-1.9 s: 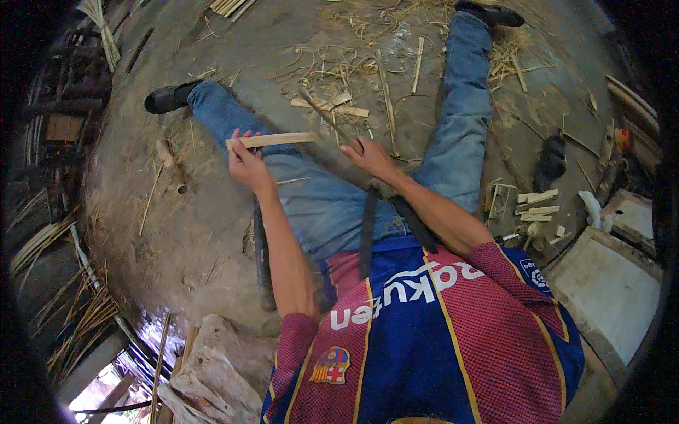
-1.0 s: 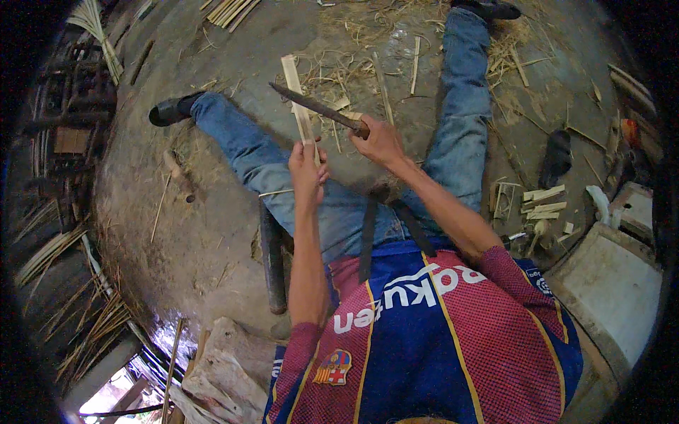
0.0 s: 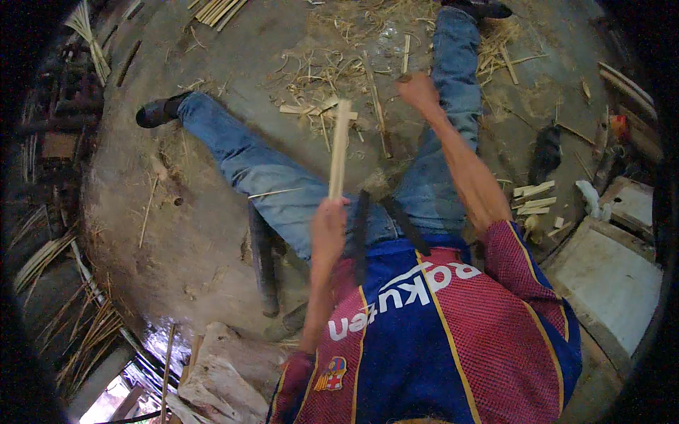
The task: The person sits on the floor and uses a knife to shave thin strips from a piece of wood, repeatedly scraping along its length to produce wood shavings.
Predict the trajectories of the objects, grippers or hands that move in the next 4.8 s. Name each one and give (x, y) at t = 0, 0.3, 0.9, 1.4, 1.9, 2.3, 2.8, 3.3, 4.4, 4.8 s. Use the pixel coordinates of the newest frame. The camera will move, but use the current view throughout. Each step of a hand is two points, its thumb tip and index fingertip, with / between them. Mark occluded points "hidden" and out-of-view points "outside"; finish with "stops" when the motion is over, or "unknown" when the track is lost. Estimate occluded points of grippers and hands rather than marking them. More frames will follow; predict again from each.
flat pale bamboo strip: (339, 154) (327, 135) (331, 151) (322, 150) (326, 172) (269, 153) (359, 208) (336, 175) (329, 180) (327, 193)
long knife: (316, 149) (320, 150) (335, 127) (327, 159) (362, 71) (343, 126) (352, 93) (348, 118) (340, 136) (341, 124)
left hand: (334, 198)/(343, 204) (328, 183)/(337, 190) (331, 209)/(338, 211) (328, 199)/(340, 201) (329, 219)/(341, 217) (310, 172)/(304, 160) (318, 184)/(340, 168) (339, 183)/(351, 183) (334, 190)/(346, 190) (336, 204)/(348, 205)
right hand: (390, 90)/(395, 89) (353, 156)/(355, 147) (364, 129)/(368, 122) (355, 158)/(357, 150) (374, 98)/(385, 100) (335, 155)/(342, 160) (352, 135)/(361, 136) (353, 137)/(375, 140) (366, 150)/(371, 142) (359, 141)/(365, 134)

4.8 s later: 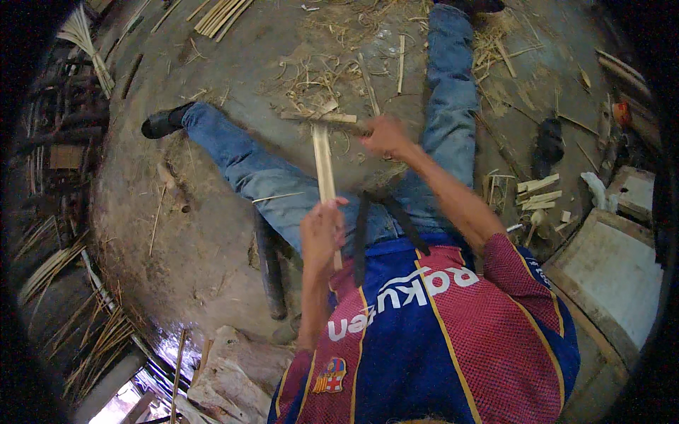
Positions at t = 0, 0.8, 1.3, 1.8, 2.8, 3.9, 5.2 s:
flat pale bamboo strip: (328, 193) (322, 166) (319, 153) (307, 156) (265, 151) (277, 151) (284, 151)
long knife: (342, 126) (372, 107) (376, 109) (365, 127) (349, 137) (349, 155) (346, 159)
short flat wooden slat: (318, 117) (318, 117) (318, 117) (318, 117) (318, 117) (313, 141) (313, 139)
left hand: (336, 203)/(348, 205) (321, 168)/(330, 169) (322, 152)/(324, 152) (306, 152)/(307, 146) (244, 158)/(241, 152) (255, 157)/(254, 151) (273, 152)/(270, 148)
right hand: (359, 142)/(366, 135) (368, 127)/(378, 136) (371, 133)/(380, 142) (359, 148)/(366, 155) (359, 153)/(370, 156) (358, 166)/(371, 173) (344, 174)/(355, 174)

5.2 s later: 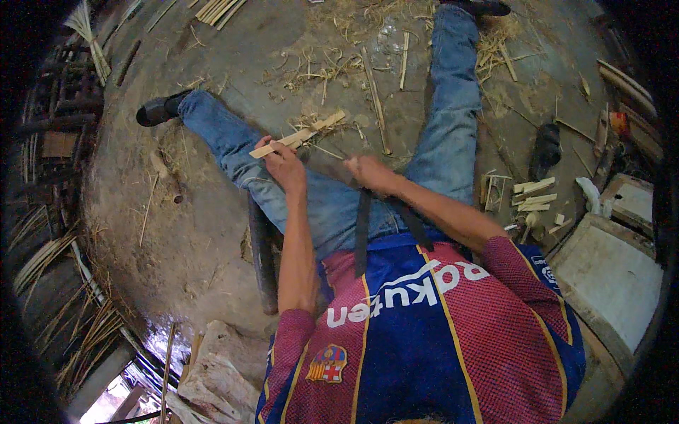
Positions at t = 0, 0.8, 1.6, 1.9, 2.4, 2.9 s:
flat pale bamboo strip: (282, 142) (284, 143) (285, 139) (285, 146) (302, 139) (310, 133)
long knife: (345, 153) (348, 156) (348, 157) (351, 131) (348, 121) (338, 119)
left hand: (271, 143)/(268, 139) (275, 140)/(273, 137) (273, 142)/(271, 138) (258, 150)/(260, 141) (324, 145)/(327, 139) (313, 146)/(322, 147)
right hand: (343, 167)/(353, 168) (350, 162)/(362, 161) (358, 162)/(372, 162) (356, 152)/(369, 153) (347, 149)/(357, 152) (356, 145)/(366, 138)

